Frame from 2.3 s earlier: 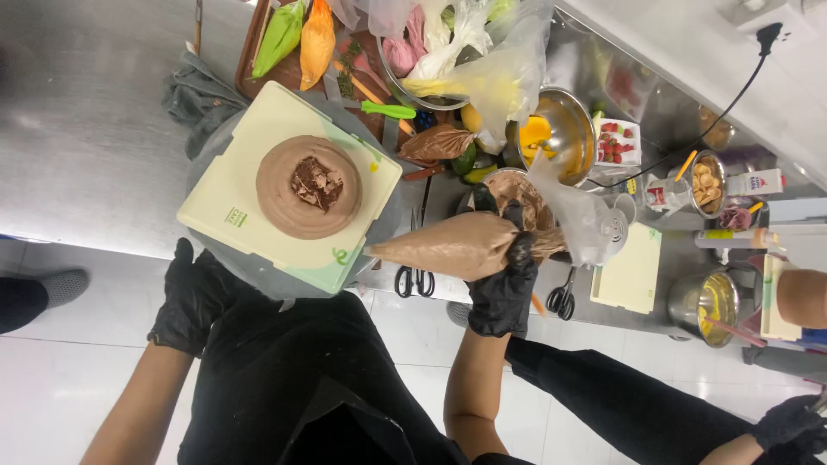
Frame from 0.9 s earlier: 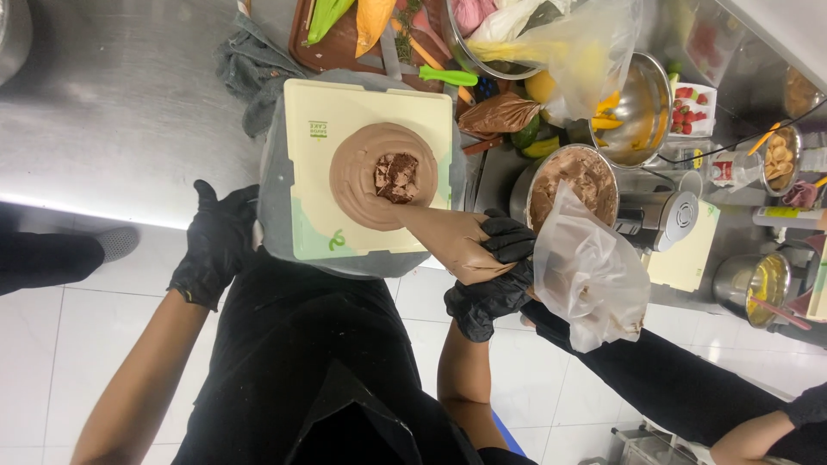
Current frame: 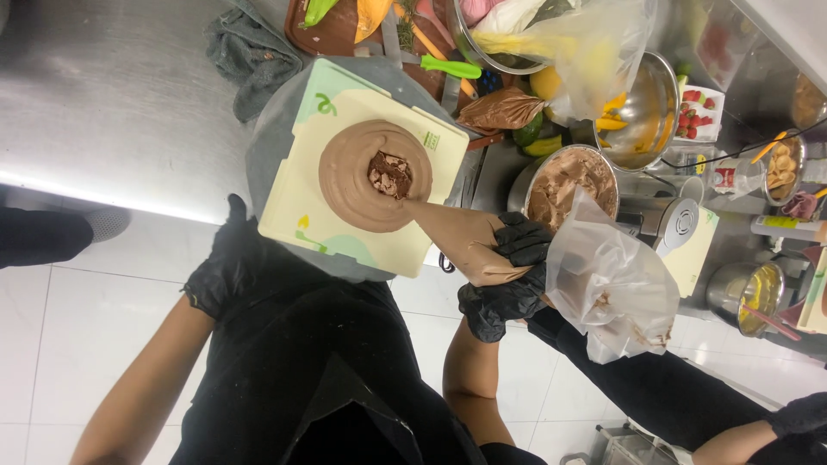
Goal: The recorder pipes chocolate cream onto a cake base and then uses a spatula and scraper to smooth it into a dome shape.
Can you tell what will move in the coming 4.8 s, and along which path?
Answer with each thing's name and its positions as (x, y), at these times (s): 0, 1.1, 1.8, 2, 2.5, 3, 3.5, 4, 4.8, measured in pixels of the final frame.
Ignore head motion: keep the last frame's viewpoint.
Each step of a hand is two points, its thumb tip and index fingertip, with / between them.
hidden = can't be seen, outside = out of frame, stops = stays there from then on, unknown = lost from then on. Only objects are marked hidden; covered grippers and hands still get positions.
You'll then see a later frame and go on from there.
large piping bag of chocolate cream: (510, 252) (520, 231) (516, 218) (517, 212) (506, 221) (510, 218) (619, 199) (503, 245) (471, 236)
chocolate cake on square board: (373, 174) (372, 177) (378, 175) (382, 175) (385, 176) (375, 174) (370, 168) (358, 158) (365, 154)
grey covered cake turntable: (355, 172) (352, 174) (357, 171) (357, 174) (363, 170) (352, 167) (349, 166) (344, 161) (346, 153)
left hand: (241, 196)/(284, 213) (189, 179)/(263, 176) (197, 181)/(263, 183) (195, 183)/(263, 185) (201, 182)/(268, 186) (284, 237)/(265, 209) (230, 225)/(267, 197) (232, 186)/(277, 185) (257, 185)/(292, 186)
right hand: (529, 269)/(525, 240) (544, 244)/(536, 217) (545, 231)/(538, 197) (543, 223)/(531, 195) (514, 223)/(514, 213) (520, 218)/(532, 206) (643, 221)/(669, 197) (533, 235)/(518, 216) (511, 222)/(501, 212)

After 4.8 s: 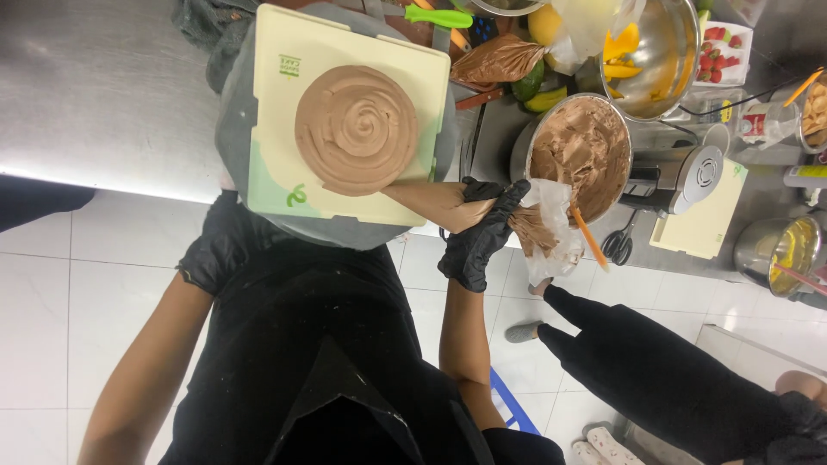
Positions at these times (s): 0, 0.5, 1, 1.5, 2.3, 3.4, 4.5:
large piping bag of chocolate cream: (472, 209) (477, 211) (478, 206) (479, 204) (487, 207) (489, 204) (517, 240)
chocolate cake on square board: (357, 129) (346, 135) (339, 134) (341, 128) (348, 131) (343, 131) (336, 131)
left hand: (241, 169)/(281, 169) (195, 164)/(262, 164) (175, 161)/(247, 152) (171, 164)/(230, 140) (153, 141)/(236, 134) (143, 149)/(223, 131) (228, 155)/(266, 154)
right hand: (514, 191)/(503, 181) (512, 194)/(518, 176) (516, 187)/(513, 177) (516, 183)/(514, 175) (526, 180)/(528, 173) (532, 176)/(530, 166) (547, 227)/(533, 208)

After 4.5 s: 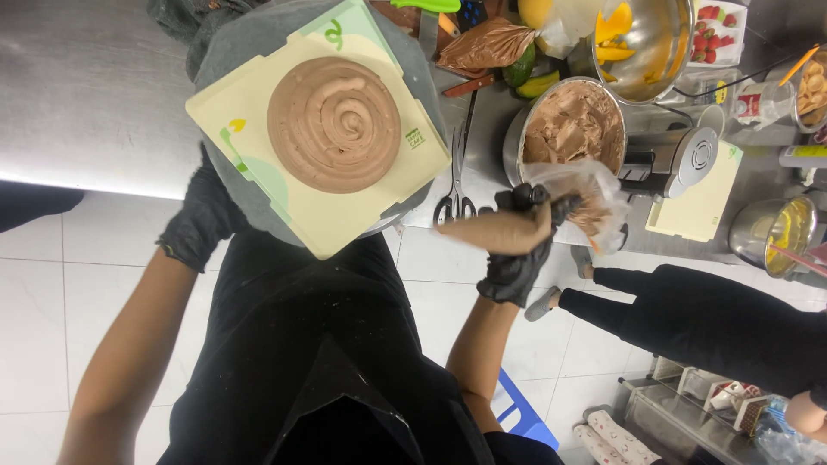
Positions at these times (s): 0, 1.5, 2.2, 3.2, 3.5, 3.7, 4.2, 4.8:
large piping bag of chocolate cream: (519, 230) (482, 192) (488, 188) (503, 195) (592, 258) (577, 253) (587, 273) (540, 260)
chocolate cake on square board: (332, 125) (342, 121) (346, 117) (342, 120) (344, 130) (342, 125) (368, 120) (368, 120)
grey covered cake turntable: (319, 125) (325, 122) (330, 121) (328, 115) (329, 125) (330, 119) (351, 122) (351, 122)
left hand: (224, 153)/(263, 151) (186, 140)/(253, 138) (131, 125)/(214, 116) (162, 123)/(228, 135) (177, 126)/(228, 133) (199, 144)/(233, 137) (215, 145)/(238, 140) (205, 151)/(238, 156)
right hand: (549, 216)/(535, 197) (512, 163)/(504, 164) (512, 159)/(515, 152) (533, 185)/(542, 169) (611, 247)/(625, 232) (619, 264)/(625, 250) (615, 281)/(601, 260) (545, 254)/(533, 243)

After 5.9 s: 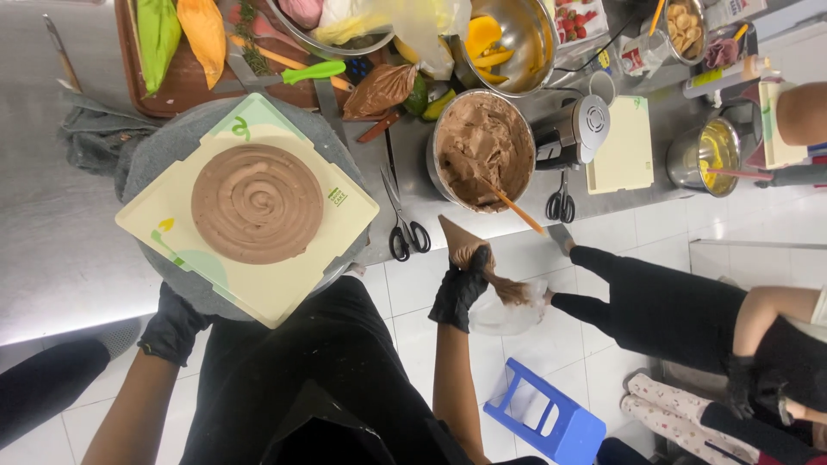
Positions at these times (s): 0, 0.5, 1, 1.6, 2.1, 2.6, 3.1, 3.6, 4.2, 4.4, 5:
large piping bag of chocolate cream: (476, 261) (431, 71) (344, 4) stops
chocolate cake on square board: (256, 204) (256, 204) (256, 204) (256, 204) (256, 204) (261, 189) (238, 192) (231, 216) (243, 229) (229, 242) (214, 256)
grey covered cake turntable: (247, 209) (247, 209) (247, 209) (247, 209) (247, 209) (252, 193) (231, 197) (226, 219) (235, 232) (222, 244) (209, 255)
long metal spatula with wooden handle: (331, 114) (331, 114) (331, 114) (331, 114) (342, 117) (348, 122) (366, 161) (427, 154) (262, 292) (270, 296) (263, 306)
left hand: (192, 257)/(206, 245) (218, 270)/(221, 252) (212, 272)/(230, 263) (236, 263)/(246, 258) (198, 258)/(217, 247) (214, 254)/(236, 249) (194, 261)/(211, 245) (211, 250)/(220, 229) (163, 261)/(225, 243) (110, 263)/(184, 227) (104, 272)/(168, 227)
right hand: (487, 253)/(486, 241) (449, 68)/(439, 58) (368, 70)/(372, 78) (364, 80)/(375, 60) (364, 143)/(354, 126) (350, 130)/(340, 125) (420, 215)/(413, 194) (444, 219)/(438, 222) (403, 246)/(384, 212) (412, 240)/(392, 211) (400, 256)/(394, 234)

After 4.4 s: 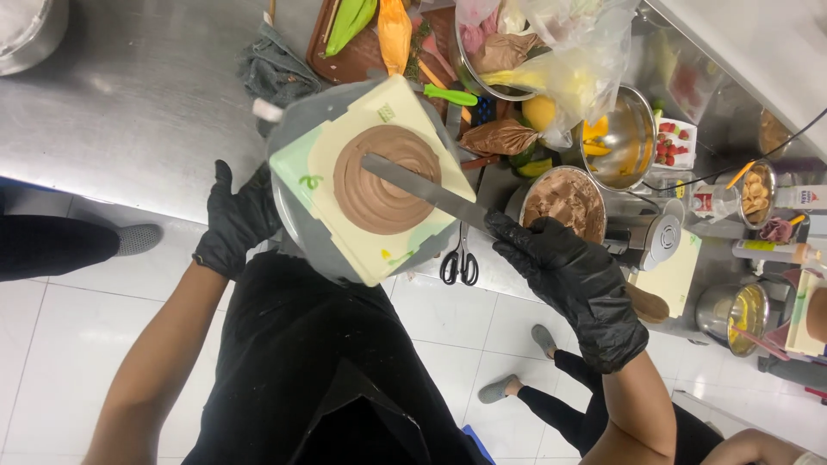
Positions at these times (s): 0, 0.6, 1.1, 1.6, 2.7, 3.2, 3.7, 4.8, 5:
chocolate cake on square board: (385, 180) (377, 185) (380, 179) (377, 183) (369, 184) (363, 185) (367, 183) (374, 189) (377, 188)
grey covered cake turntable: (366, 181) (358, 184) (360, 183) (356, 183) (348, 185) (344, 183) (350, 181) (354, 191) (355, 191)
long metal spatula with wooden handle: (478, 217) (463, 227) (462, 225) (461, 226) (459, 231) (456, 230) (457, 227) (462, 223) (463, 223)
left hand: (219, 163)/(285, 163) (214, 167)/(273, 157) (215, 177)/(271, 175) (223, 182)/(275, 171) (271, 205)/(288, 190) (199, 165)/(267, 170) (210, 164)/(270, 173) (187, 167)/(259, 152) (262, 205)/(294, 195)
right hand: (502, 250)/(498, 219) (486, 259)/(490, 239) (484, 259)/(475, 226) (484, 259)/(476, 226) (481, 262)/(474, 230) (475, 258)/(469, 227) (476, 257)/(468, 224) (487, 249)/(488, 229) (489, 251)/(476, 224)

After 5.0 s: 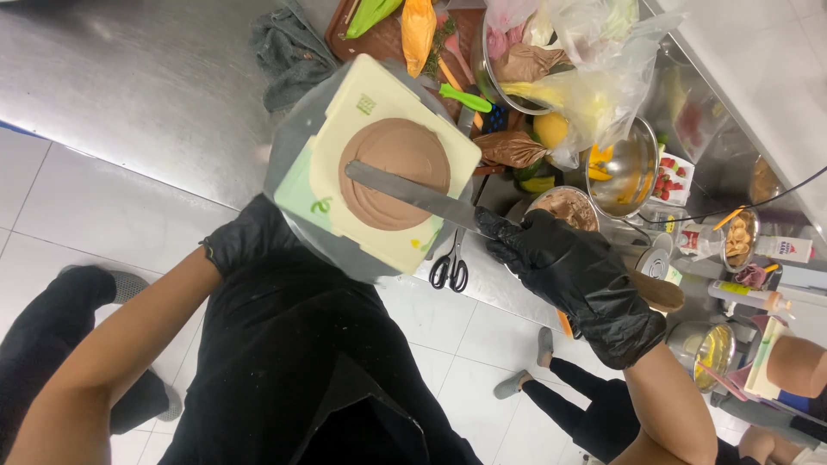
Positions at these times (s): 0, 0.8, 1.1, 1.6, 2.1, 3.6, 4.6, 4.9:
chocolate cake on square board: (392, 173) (389, 178) (395, 172) (395, 179) (399, 182) (412, 187) (413, 186) (415, 181)
grey covered cake turntable: (368, 173) (367, 174) (371, 173) (369, 177) (377, 179) (386, 181) stops
left hand: (268, 173)/(299, 169) (217, 138)/(292, 140) (261, 165)/(307, 167) (252, 148)/(299, 163) (287, 185)/(312, 183) (310, 216)/(317, 203) (310, 213)/(324, 202) (240, 139)/(308, 140)
right hand: (500, 250)/(491, 222) (498, 254)/(525, 236) (494, 253)/(526, 236) (490, 251)/(496, 227) (493, 247)/(473, 212) (469, 257)/(474, 228) (438, 236)/(453, 233) (441, 232)/(458, 228)

